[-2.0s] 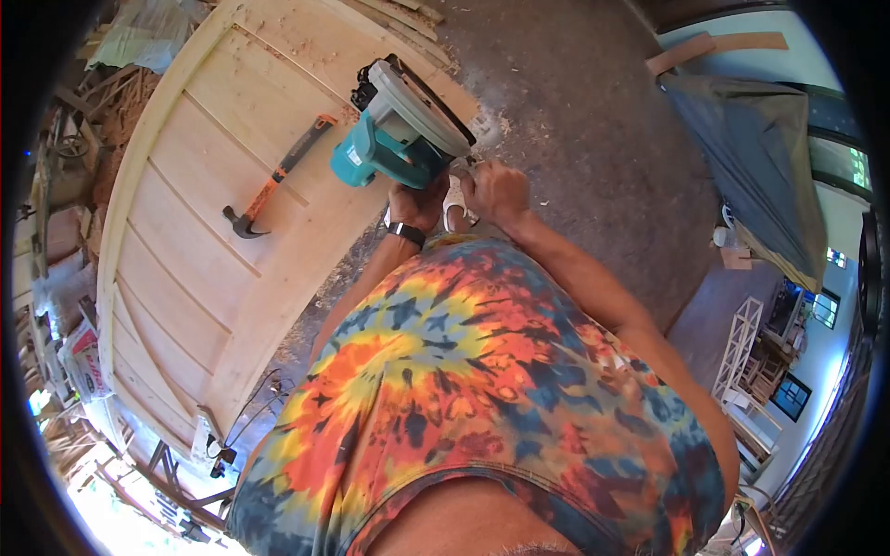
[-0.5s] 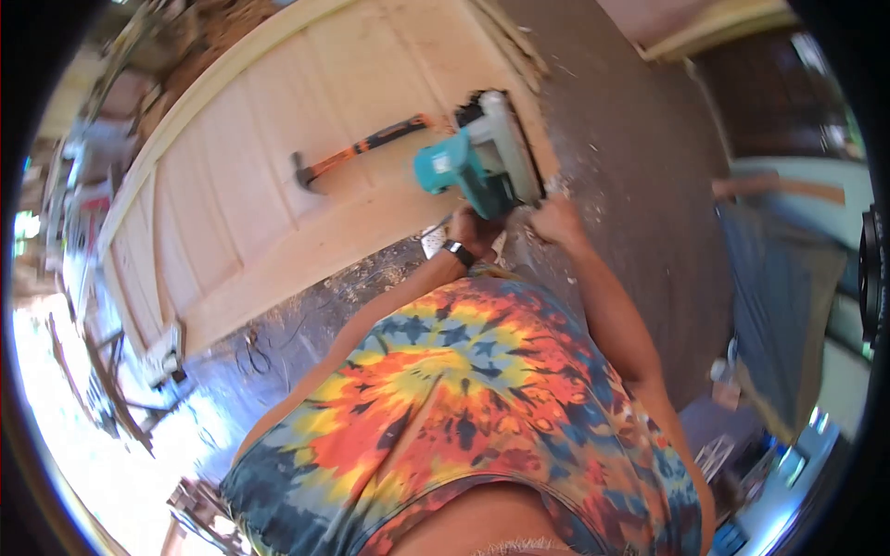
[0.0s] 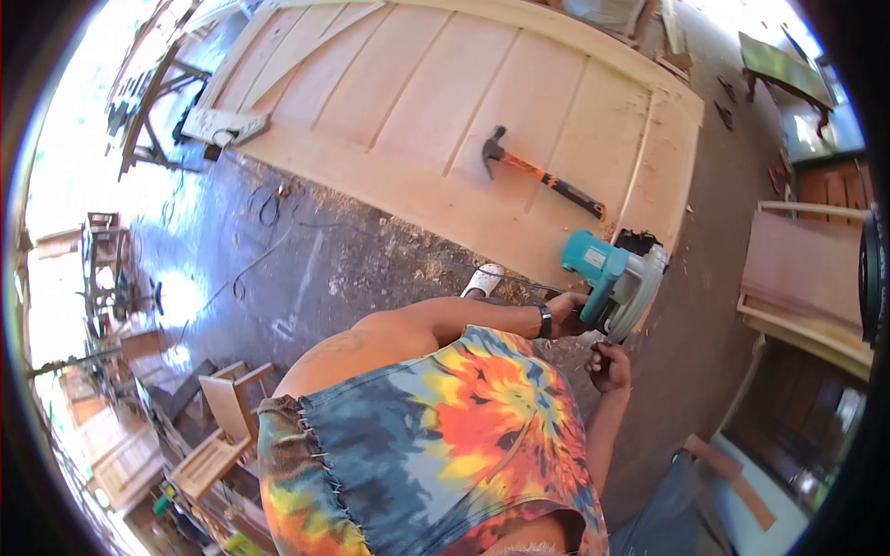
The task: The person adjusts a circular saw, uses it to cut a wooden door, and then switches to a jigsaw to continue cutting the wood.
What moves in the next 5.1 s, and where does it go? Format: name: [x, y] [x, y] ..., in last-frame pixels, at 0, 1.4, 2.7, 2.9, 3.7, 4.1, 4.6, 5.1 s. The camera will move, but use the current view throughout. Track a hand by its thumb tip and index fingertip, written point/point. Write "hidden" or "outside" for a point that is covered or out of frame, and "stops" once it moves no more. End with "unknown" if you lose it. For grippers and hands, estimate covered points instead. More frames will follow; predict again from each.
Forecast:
teal and silver circular saw: [615, 278] [620, 321] [532, 245] [538, 247] [516, 239] [508, 235] [516, 238] [516, 234]
left hand: [597, 300]/[609, 306] [608, 252]/[598, 257] [487, 251]/[474, 256] [496, 257]/[483, 262] [472, 196]/[454, 205] [456, 191]/[447, 206] [468, 214]/[458, 198] [468, 190]/[444, 201]
right hand: [602, 343]/[593, 343] [605, 371]/[612, 365] [607, 244]/[571, 249] [606, 238]/[573, 245] [580, 225]/[556, 242] [569, 225]/[552, 242] [576, 226]/[555, 243] [579, 225]/[556, 242]

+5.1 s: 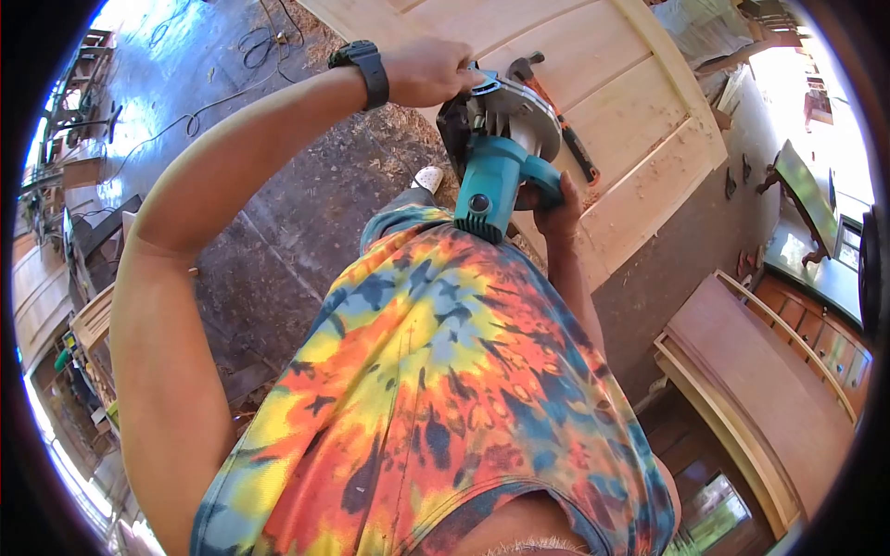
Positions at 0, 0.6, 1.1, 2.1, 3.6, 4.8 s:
teal and silver circular saw: [502, 149] [508, 154] [508, 152] [508, 150] [509, 149] [524, 160]
left hand: [478, 78]/[445, 79] [497, 132]/[453, 124] [496, 103]/[445, 112] [495, 133]/[450, 121] [497, 211]/[459, 141] [518, 223]/[464, 133]
right hand: [568, 174]/[536, 179] [570, 183]/[536, 181] [568, 190]/[536, 184] [571, 189]/[536, 187] [544, 221]/[526, 200] [557, 229]/[533, 201]

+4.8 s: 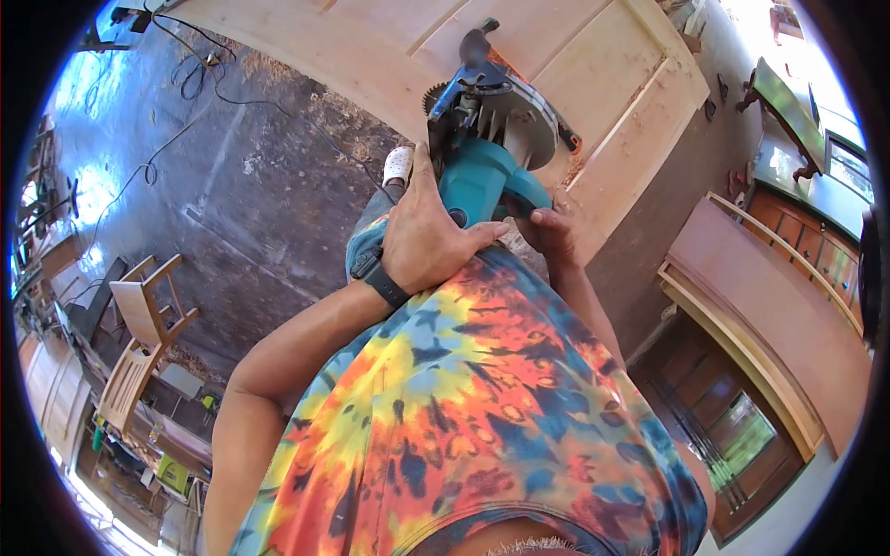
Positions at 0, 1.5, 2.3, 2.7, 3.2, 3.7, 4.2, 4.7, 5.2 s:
teal and silver circular saw: [489, 150] [526, 172] [517, 162] [516, 162] [504, 164] [472, 148] [454, 128] [439, 120] [438, 118]
left hand: [497, 226]/[417, 139] [519, 257]/[464, 161] [486, 241]/[445, 151] [480, 245]/[443, 151] [468, 245]/[442, 149] [451, 208]/[439, 147] [419, 152]/[425, 137] [387, 138]/[408, 137] [395, 140]/[410, 142]
right hand: [540, 216]/[508, 186] [515, 238]/[521, 202] [493, 236]/[501, 205] [493, 239]/[501, 206] [486, 242]/[491, 209] [482, 236]/[484, 195] [472, 205]/[474, 185] [448, 180]/[447, 150] [456, 168]/[460, 139]

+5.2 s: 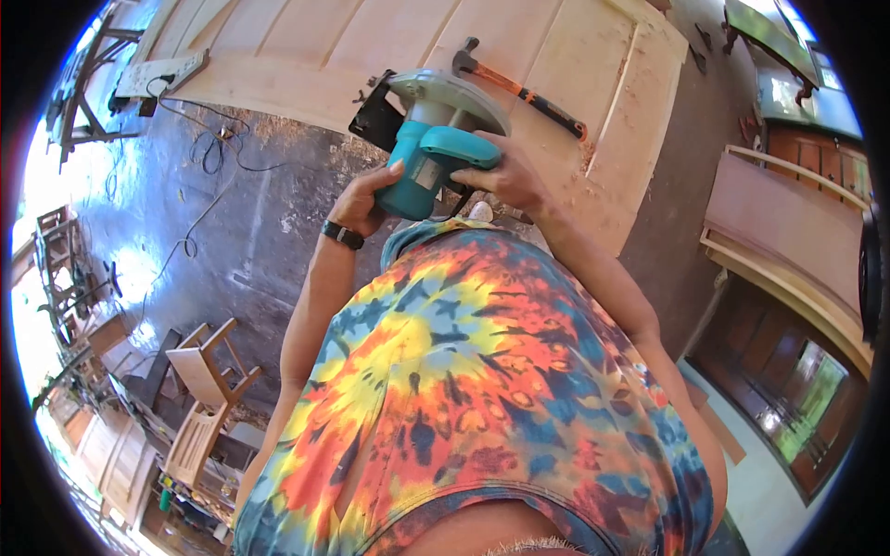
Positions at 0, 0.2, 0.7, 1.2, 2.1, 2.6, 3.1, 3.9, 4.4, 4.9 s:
teal and silver circular saw: [431, 138] [419, 134] [420, 124] [554, 133] [661, 148] [672, 162] [663, 155] [664, 155] [660, 150] [668, 152]
left hand: [399, 166]/[416, 166] [376, 165]/[404, 160] [365, 152]/[386, 138] [492, 113]/[511, 127] [646, 108]/[630, 99] [679, 173]/[667, 163] [683, 176]/[671, 167] [685, 178]/[676, 169] [685, 177]/[675, 169] [691, 172]/[681, 165]
right hand: [457, 177]/[455, 151] [430, 167]/[429, 140] [414, 155]/[409, 136] [538, 159]/[552, 142] [661, 145]/[666, 147] [647, 218]/[644, 220] [640, 200]/[636, 203] [651, 207]/[641, 205] [639, 206]/[640, 211] [653, 205]/[643, 205]

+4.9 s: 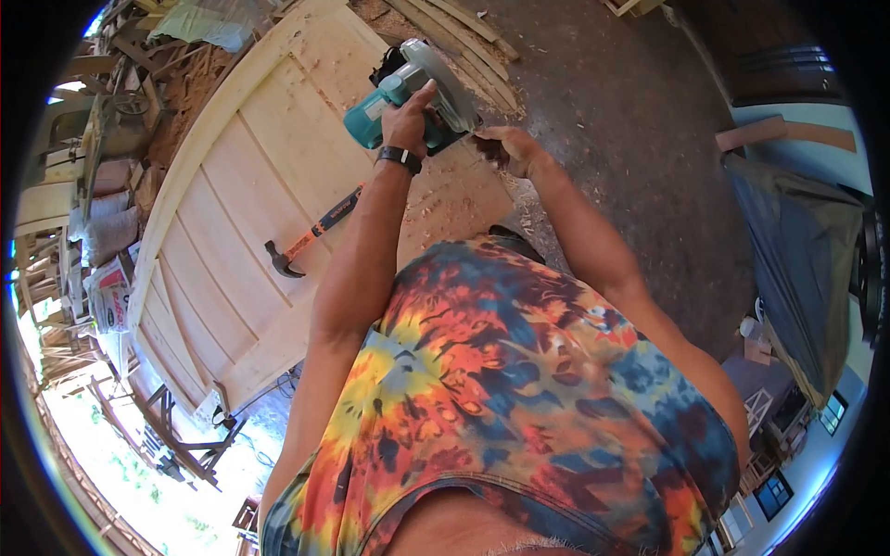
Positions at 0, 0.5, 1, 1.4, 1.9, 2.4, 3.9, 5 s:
right hand: [476, 130]/[473, 141] [461, 147]/[462, 158] [445, 136]/[449, 137] [437, 146]/[449, 146] [437, 148]/[447, 141] [430, 181]/[436, 145] [481, 136]/[476, 132] [457, 176]/[450, 141]

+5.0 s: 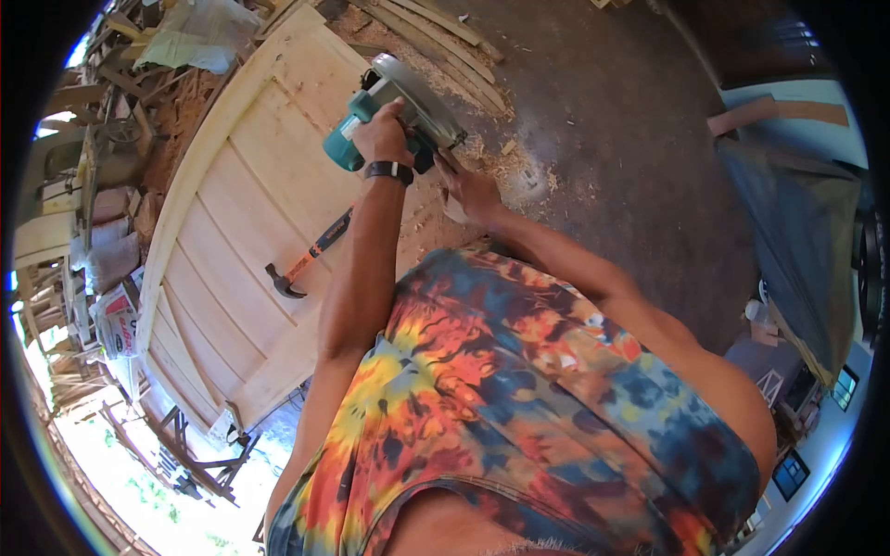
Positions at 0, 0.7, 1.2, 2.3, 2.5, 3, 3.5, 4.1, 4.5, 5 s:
teal and silver circular saw: [394, 117] [395, 115] [391, 116] [384, 120] [390, 119] [393, 125] [428, 159] [433, 162] stops
left hand: [399, 97]/[397, 104] [404, 98]/[398, 101] [406, 104]/[399, 107] [334, 118]/[341, 123] [349, 97]/[345, 108] [361, 91]/[368, 97] [378, 144]/[371, 134] [385, 154]/[376, 147] [381, 153]/[368, 144] [393, 148]/[381, 140]
right hand: [447, 189]/[437, 154] [446, 197]/[444, 155] [455, 178]/[462, 160] [409, 142]/[424, 114] [370, 124]/[390, 120] [381, 149]/[402, 149] [467, 234]/[468, 204] [469, 240]/[474, 209] [465, 241]/[469, 209] [473, 236]/[471, 199]

